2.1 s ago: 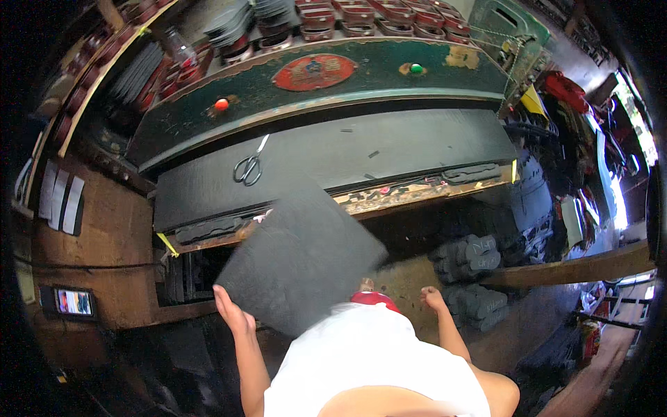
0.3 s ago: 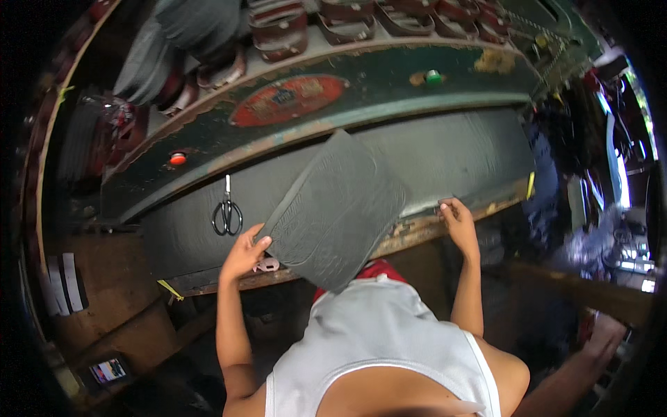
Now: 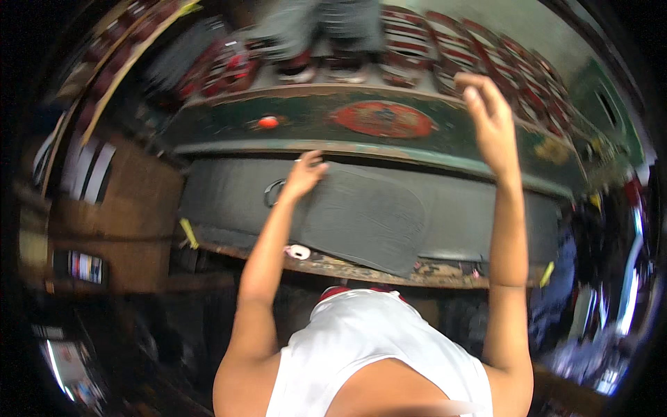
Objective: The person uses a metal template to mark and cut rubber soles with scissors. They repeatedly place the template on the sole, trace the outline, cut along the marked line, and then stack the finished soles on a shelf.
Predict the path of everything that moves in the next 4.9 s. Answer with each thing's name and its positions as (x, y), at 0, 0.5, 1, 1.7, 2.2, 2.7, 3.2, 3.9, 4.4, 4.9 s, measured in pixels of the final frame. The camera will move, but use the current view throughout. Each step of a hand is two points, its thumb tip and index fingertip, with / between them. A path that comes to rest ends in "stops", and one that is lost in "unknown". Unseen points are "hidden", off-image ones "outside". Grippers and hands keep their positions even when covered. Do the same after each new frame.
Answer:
dark rubber sheet with embossed sole patterns: (363, 221) (363, 221) (363, 221) (363, 221) (363, 221) (363, 221) (363, 221) (363, 221) (386, 208) (390, 210)
sole-shaped metal cutting die: hidden hidden (448, 41) (519, 98) (478, 232) (464, 229) (463, 215) (465, 228) (408, 217) (387, 223)
left hand: (326, 165)/(318, 152) (297, 220)/(301, 213) (298, 215)/(303, 211) (317, 236)/(308, 232) (336, 244)/(330, 222) (323, 248)/(323, 245) (332, 269)/(329, 269) (307, 253)/(301, 239) (347, 247)/(335, 220) (334, 244)/(333, 217)
right hand: (468, 96)/(461, 85) (406, 53)/(418, 25) (431, 51)/(434, 22) (534, 157)/(540, 144) (457, 277)/(474, 255) (451, 266)/(468, 251) (451, 243)/(462, 233) (462, 263)/(467, 262) (429, 257)/(436, 255) (418, 246)/(419, 225)

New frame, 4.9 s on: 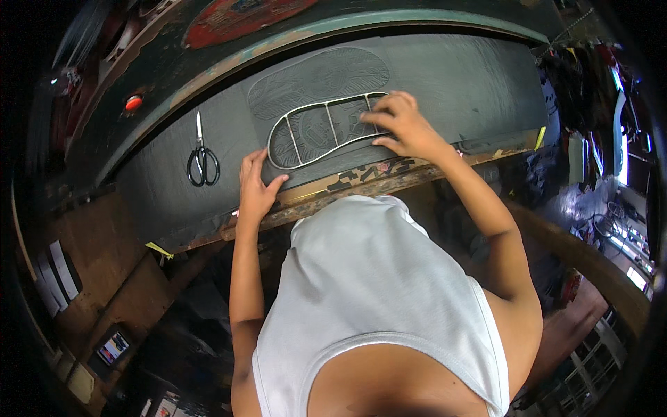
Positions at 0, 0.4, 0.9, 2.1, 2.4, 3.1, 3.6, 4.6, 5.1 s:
left hand: (282, 176)/(265, 149) (282, 175)/(266, 151) (283, 173)/(270, 150) (275, 177)/(263, 153) (273, 183)/(263, 163) (273, 186)/(266, 164) (259, 170)/(256, 145) (122, 207)/(97, 212) (141, 225)/(115, 232)
right hand: (378, 140)/(369, 117) (395, 141)/(396, 110) (401, 136)/(402, 113) (399, 140)/(402, 115) (400, 146)/(401, 121) (403, 145)/(404, 121) (418, 117)/(417, 102) (490, 59)/(542, 51) (506, 122)/(555, 123)

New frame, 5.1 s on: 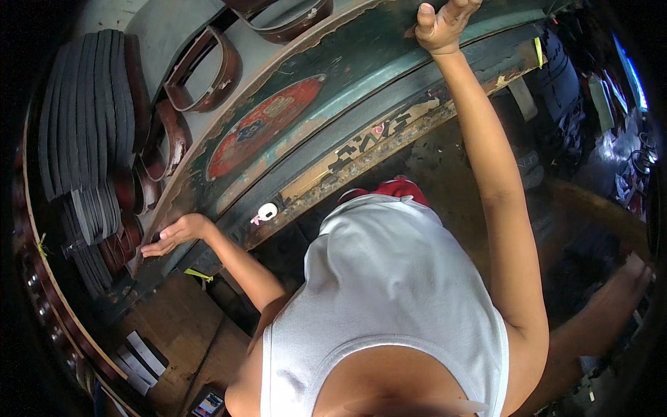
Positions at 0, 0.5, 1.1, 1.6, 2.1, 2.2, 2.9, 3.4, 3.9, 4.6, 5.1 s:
sole-shaped metal cutting die: (312, 117) (312, 117) (312, 117) (312, 117) (312, 117) (312, 117) (312, 117) (312, 117) (307, 118) (301, 107) (351, 66)
cut-out dark rubber sole: hidden hidden hidden hidden hidden hidden hidden hidden hidden (303, 125) (261, 190)
left hand: (161, 236)/(144, 247) (157, 235)/(145, 247) (229, 234)/(221, 230) (283, 216)/(277, 209) (281, 207)/(277, 201) (281, 203)/(276, 197) (275, 190)/(275, 187) (284, 209)/(285, 207) (244, 161)/(256, 154) (272, 152)/(269, 139) (246, 243)/(233, 232)
right hand: (422, 5)/outside (417, 2)/outside (387, 131)/(380, 116) (367, 165)/(365, 142) (366, 155)/(368, 125) (367, 152)/(366, 122) (365, 144)/(365, 111) (372, 153)/(372, 137) (355, 113)/(361, 99) (321, 110)/(316, 115) (381, 97)/(392, 88)

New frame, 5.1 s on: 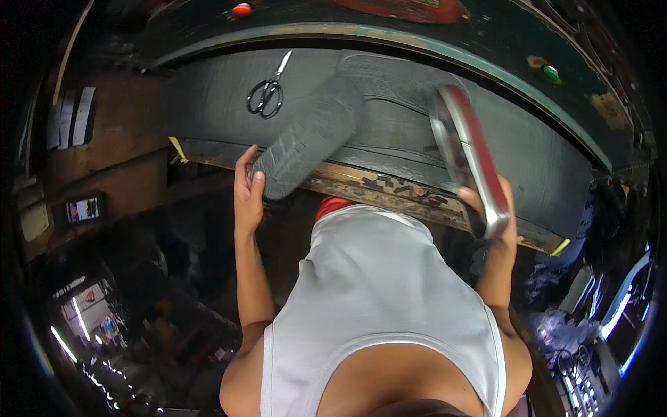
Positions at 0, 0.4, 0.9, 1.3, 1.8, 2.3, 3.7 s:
dark rubber sheet with embossed sole patterns: (394, 109) (394, 109) (394, 109) (393, 122) (372, 126) (346, 138) (332, 162)
sole-shaped metal cutting die: (469, 158) (537, 187) (524, 181) stops
black-handled scissors: (268, 91) (268, 91) (274, 86) (285, 79) (274, 77) (269, 141) (352, 152)
cut-out dark rubber sole: (307, 138) (227, 110) stops
left hand: (259, 171)/(253, 149) (228, 137)/(224, 134) (271, 98)/(266, 89) (285, 88)/(279, 77) (271, 87)/(268, 82) (287, 135)/(298, 124) (360, 148)/(369, 142)
right hand: (457, 194)/(467, 190) (530, 185)/(528, 188) (511, 170)/(522, 164) (407, 182)/(425, 170) (305, 155)/(323, 137) (402, 172)/(423, 171) (378, 122)/(386, 108)

